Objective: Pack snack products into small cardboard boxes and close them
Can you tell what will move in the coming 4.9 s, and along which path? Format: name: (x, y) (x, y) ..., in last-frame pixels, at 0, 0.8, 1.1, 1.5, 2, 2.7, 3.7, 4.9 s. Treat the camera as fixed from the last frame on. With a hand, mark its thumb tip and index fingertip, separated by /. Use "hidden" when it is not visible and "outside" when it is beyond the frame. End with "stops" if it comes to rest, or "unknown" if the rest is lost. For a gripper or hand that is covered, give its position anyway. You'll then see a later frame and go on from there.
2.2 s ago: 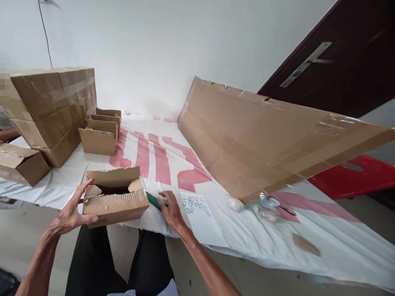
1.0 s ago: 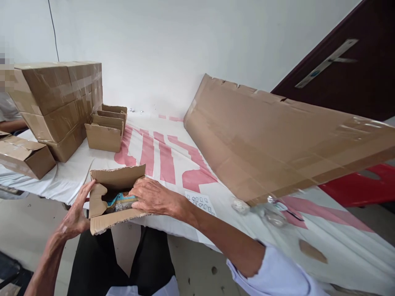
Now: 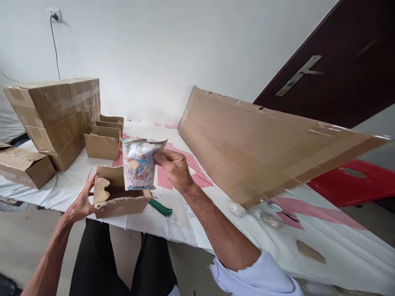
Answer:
small cardboard box with torn flaps: (121, 196) (143, 161) (143, 161) (143, 161) (134, 179) (124, 191) (137, 166) (101, 158)
colorful snack bag: (140, 164) (139, 197) (131, 176) (127, 202) (180, 171) (132, 159) (99, 153) hidden
small taped cardboard box: (31, 169) (31, 169) (31, 169) (31, 169) (31, 169) (31, 169) (31, 169) (78, 181)
left hand: (105, 206)/(97, 171) (132, 191)/(126, 188) (115, 178)/(113, 173) (114, 198)/(113, 204) (118, 186)/(112, 160) (94, 210)/(110, 205) (107, 178)/(120, 169) (88, 192)/(98, 171)
right hand: (151, 154)/(147, 159) (149, 176)/(139, 172) (152, 181)/(146, 176) (140, 199)/(141, 199) (182, 180)/(179, 176) (137, 161)/(140, 162) (148, 187)/(150, 160) (109, 175)/(116, 151)

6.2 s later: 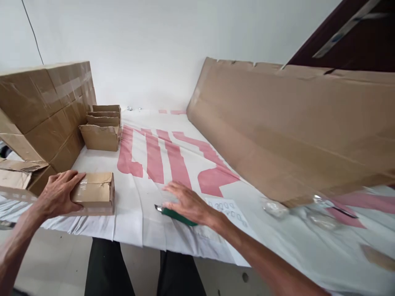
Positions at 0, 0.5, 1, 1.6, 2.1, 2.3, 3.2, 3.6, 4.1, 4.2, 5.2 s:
green utility knife: (176, 216) (170, 197) (182, 211) (218, 241) stops
small taped cardboard box: (91, 193) (139, 217) (137, 222) (134, 235) (134, 238) (134, 239) (138, 237) (136, 239) (137, 242) (136, 248) (135, 234)
left hand: (79, 203)/(86, 176) (112, 219)/(105, 178) (111, 236)/(99, 192) (113, 245)/(103, 221) (114, 234)/(110, 205) (115, 234)/(112, 207) (117, 237)/(115, 207) (115, 235)/(113, 205) (119, 233)/(116, 207) (120, 232)/(118, 208) (115, 225)/(114, 202)
right hand: (163, 201)/(159, 192) (169, 199)/(167, 198) (156, 197)/(151, 188) (150, 208)/(141, 200) (147, 214)/(140, 209) (145, 215)/(139, 213) (130, 224)/(120, 215) (143, 207)/(134, 199) (143, 210)/(134, 207) (139, 209)/(128, 203) (146, 209)/(136, 201)

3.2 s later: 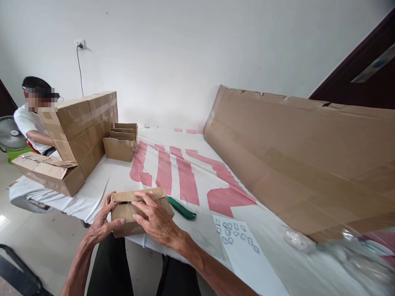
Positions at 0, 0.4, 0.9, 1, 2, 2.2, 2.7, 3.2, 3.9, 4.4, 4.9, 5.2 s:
green utility knife: (181, 209) (181, 209) (181, 209) (181, 209) (181, 209) (181, 209) (175, 202) (161, 194) (180, 186) hidden hidden hidden
small taped cardboard box: (139, 212) (138, 213) (139, 214) (139, 215) (136, 210) (136, 209) (138, 210) (138, 210) (138, 206) (139, 209) (138, 210) (146, 204)
left hand: (125, 220)/(126, 201) (124, 217)/(125, 199) (127, 216)/(127, 201) (128, 215)/(128, 201) (125, 212)/(126, 197) (125, 211)/(126, 198) (124, 212)/(125, 199) (125, 211)/(126, 199) (123, 222)/(120, 189) (120, 232)/(117, 195) (134, 231)/(120, 195) (139, 231)/(124, 197)
right hand: (136, 215)/(129, 206) (148, 204)/(142, 196) (148, 207)/(141, 203) (145, 204)/(137, 198) (151, 206)/(143, 198) (150, 206)/(143, 201) (184, 213)/(179, 207) (166, 194)/(161, 193) (182, 190)/(178, 190) (156, 202)/(151, 195) (138, 209)/(132, 202) (128, 213)/(128, 213)

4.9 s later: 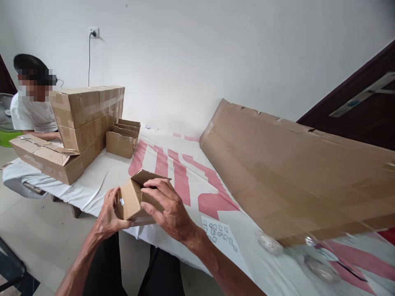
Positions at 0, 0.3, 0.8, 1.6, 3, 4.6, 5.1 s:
small taped cardboard box: (141, 201) (147, 197) (148, 196) (146, 196) (146, 204) hidden hidden
left hand: (132, 221)/(122, 187) (138, 221)/(126, 188) (143, 222)/(129, 187) (143, 221)/(134, 189) (141, 221)/(128, 187) unknown
right hand: (143, 199)/(138, 192) (130, 203)/(130, 203) (135, 208)/(134, 204) (134, 201)/(132, 204) (142, 180)/(144, 188) (226, 231)/(222, 237) (226, 232)/(223, 237)

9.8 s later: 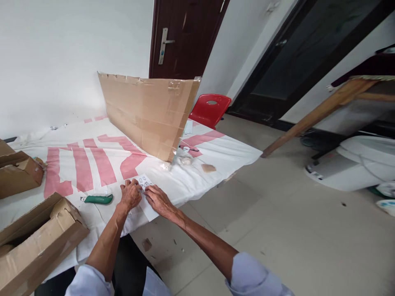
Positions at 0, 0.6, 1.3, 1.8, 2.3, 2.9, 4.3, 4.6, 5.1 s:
small taped cardboard box: (39, 243) (39, 243) (41, 254) (53, 255) (53, 253) (54, 256) outside stops
green canister: hidden hidden hidden (38, 263) (38, 263) (57, 253) (19, 236) outside (17, 191)
left hand: (137, 192)/(143, 193) (135, 187)/(139, 187) outside outside/(12, 266) outside/(13, 255) outside/(15, 254) (44, 247)/(6, 213) outside outside/(20, 185)
right hand: (146, 196)/(142, 197) (148, 197)/(144, 196) (71, 244)/(59, 225) (70, 250)/(62, 262) (54, 253)/(54, 256) (79, 245)/(70, 236) outside outside unknown

